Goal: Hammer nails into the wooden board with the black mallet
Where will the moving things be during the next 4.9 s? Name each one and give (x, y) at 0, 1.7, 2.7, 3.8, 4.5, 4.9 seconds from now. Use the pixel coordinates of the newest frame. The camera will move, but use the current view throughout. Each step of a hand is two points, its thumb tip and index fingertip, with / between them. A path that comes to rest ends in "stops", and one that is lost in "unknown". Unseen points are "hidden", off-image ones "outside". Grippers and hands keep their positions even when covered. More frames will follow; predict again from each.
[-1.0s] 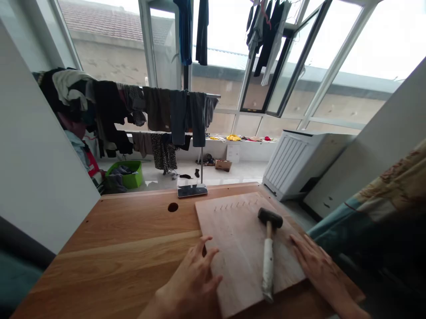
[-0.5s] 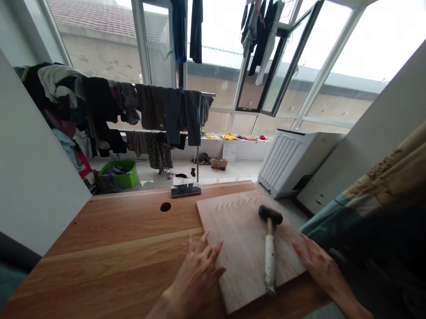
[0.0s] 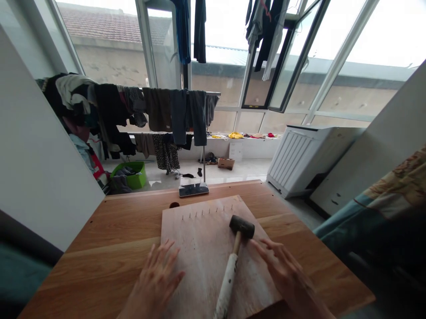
wooden board: (213, 261) (211, 256) (211, 256) (119, 263) (182, 264) (192, 258)
left hand: (181, 271)/(181, 250) (196, 212)/(199, 205) (194, 226)/(199, 214) (53, 287)/(55, 272) (130, 288)/(134, 269) (196, 251)/(197, 229)

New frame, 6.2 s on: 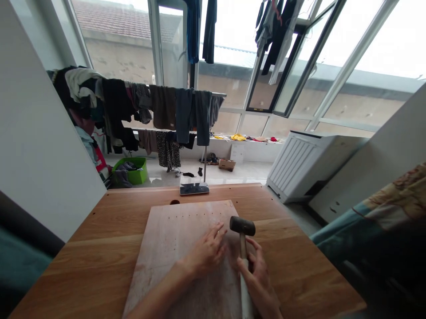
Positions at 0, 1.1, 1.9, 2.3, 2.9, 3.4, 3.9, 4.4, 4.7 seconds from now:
black mallet: (244, 248) (244, 243) (243, 239) (243, 228) (237, 225) (243, 230) (241, 234) stops
left hand: (223, 245)/(228, 231) (219, 212)/(225, 209) (221, 211)/(227, 210) (221, 212)/(224, 205) (221, 212)/(225, 205) (222, 213)/(223, 204) (213, 242)/(219, 241) (218, 236)/(220, 236) (214, 209)/(214, 209)
right hand: (240, 256)/(244, 238) (238, 250)/(237, 243) (239, 243)/(238, 242) (238, 226)/(235, 226) (233, 224)/(231, 217) (237, 228)/(235, 224) (238, 232)/(236, 228) stops

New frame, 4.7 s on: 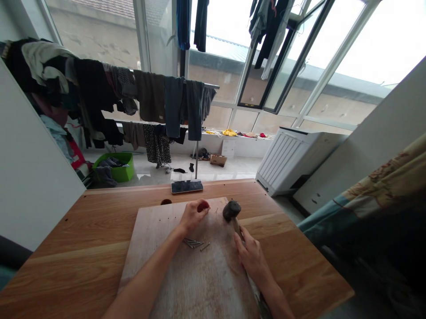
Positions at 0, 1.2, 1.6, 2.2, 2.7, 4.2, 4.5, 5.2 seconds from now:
black mallet: (239, 233) (223, 226) (235, 234) (239, 240) (240, 240) (214, 229) (225, 238) (228, 240)
left hand: (209, 207)/(210, 207) (207, 211)/(211, 204) (207, 215)/(207, 209) (203, 243)/(205, 244) (195, 214)/(197, 219) (197, 213)/(203, 205) (199, 234)/(199, 229) (198, 254)/(206, 252)
right hand: (235, 232)/(232, 226) (220, 227)/(215, 222) (233, 239)/(231, 230) (237, 244)/(235, 233) (237, 244)/(235, 234) (210, 231)/(209, 223) (223, 243)/(221, 233) (225, 244)/(223, 235)

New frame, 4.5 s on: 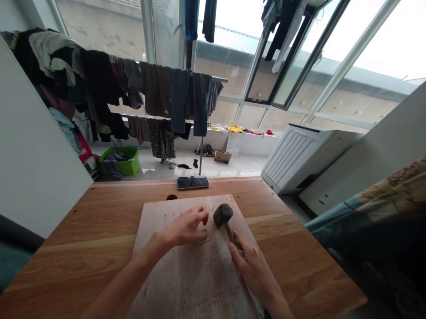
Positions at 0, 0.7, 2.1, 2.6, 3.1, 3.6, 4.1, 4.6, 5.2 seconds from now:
black mallet: (232, 237) (234, 239) (236, 239) (225, 230) (215, 226) (217, 226) (227, 237) stops
metal nail: hidden (212, 231) (198, 210) (197, 210) (196, 208) (197, 209) (204, 209) stops
left hand: (205, 231)/(205, 227) (204, 251)/(212, 250) (196, 211)/(198, 211) (196, 211)/(199, 211) (195, 211)/(200, 211) (196, 211)/(198, 208) (208, 251)/(208, 253) (181, 215)/(186, 217) (188, 211)/(192, 213)
right hand: (230, 242)/(228, 231) (232, 244)/(229, 233) (233, 242)/(228, 237) (222, 233)/(219, 225) (211, 229)/(209, 219) (213, 230)/(213, 221) (226, 241)/(223, 232) stops

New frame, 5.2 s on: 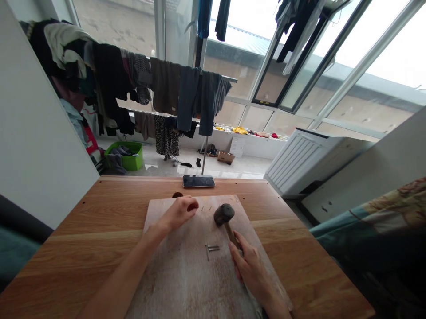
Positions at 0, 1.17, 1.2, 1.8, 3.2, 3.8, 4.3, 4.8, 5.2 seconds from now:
black mallet: (233, 237) (229, 233) (230, 234) (231, 238) (225, 233) (227, 238) stops
metal nail: hidden hidden hidden (209, 212) (195, 215) (201, 214) (205, 218) (185, 210) (186, 210)
left hand: (195, 209)/(198, 211) (202, 219)/(199, 216) (204, 223)/(201, 222) (203, 237)/(205, 239) (190, 214)/(194, 214) (197, 218)/(196, 221) (197, 220)/(203, 221) (185, 207)/(187, 206) (187, 210)/(188, 209)
right hand: (231, 242)/(228, 234) (225, 237)/(223, 228) (226, 239)/(225, 230) (230, 243)/(228, 232) (221, 237)/(219, 228) (225, 243)/(222, 234) stops

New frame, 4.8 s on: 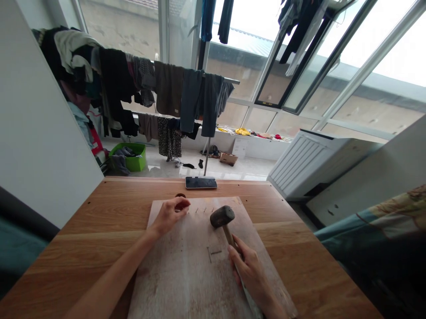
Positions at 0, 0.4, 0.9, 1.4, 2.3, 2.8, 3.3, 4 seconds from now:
black mallet: (230, 240) (228, 240) (217, 229) (206, 228) (227, 241) (227, 241) (227, 242) (218, 234)
metal nail: (210, 255) (210, 255) (210, 255) hidden hidden (196, 211) (184, 210) (182, 211)
left hand: (188, 208)/(190, 206) (190, 210)/(191, 210) (190, 211)/(192, 207) (187, 213)/(192, 206) (213, 258)/(214, 260) (186, 227)/(195, 228) (178, 213)/(181, 218) (183, 212)/(185, 210)
right hand: (228, 244)/(224, 237) (226, 245)/(223, 236) (213, 234)/(211, 223) (201, 231)/(199, 220) (225, 247)/(223, 236) (225, 247)/(223, 237) (225, 248)/(223, 238) (215, 240)/(212, 231)

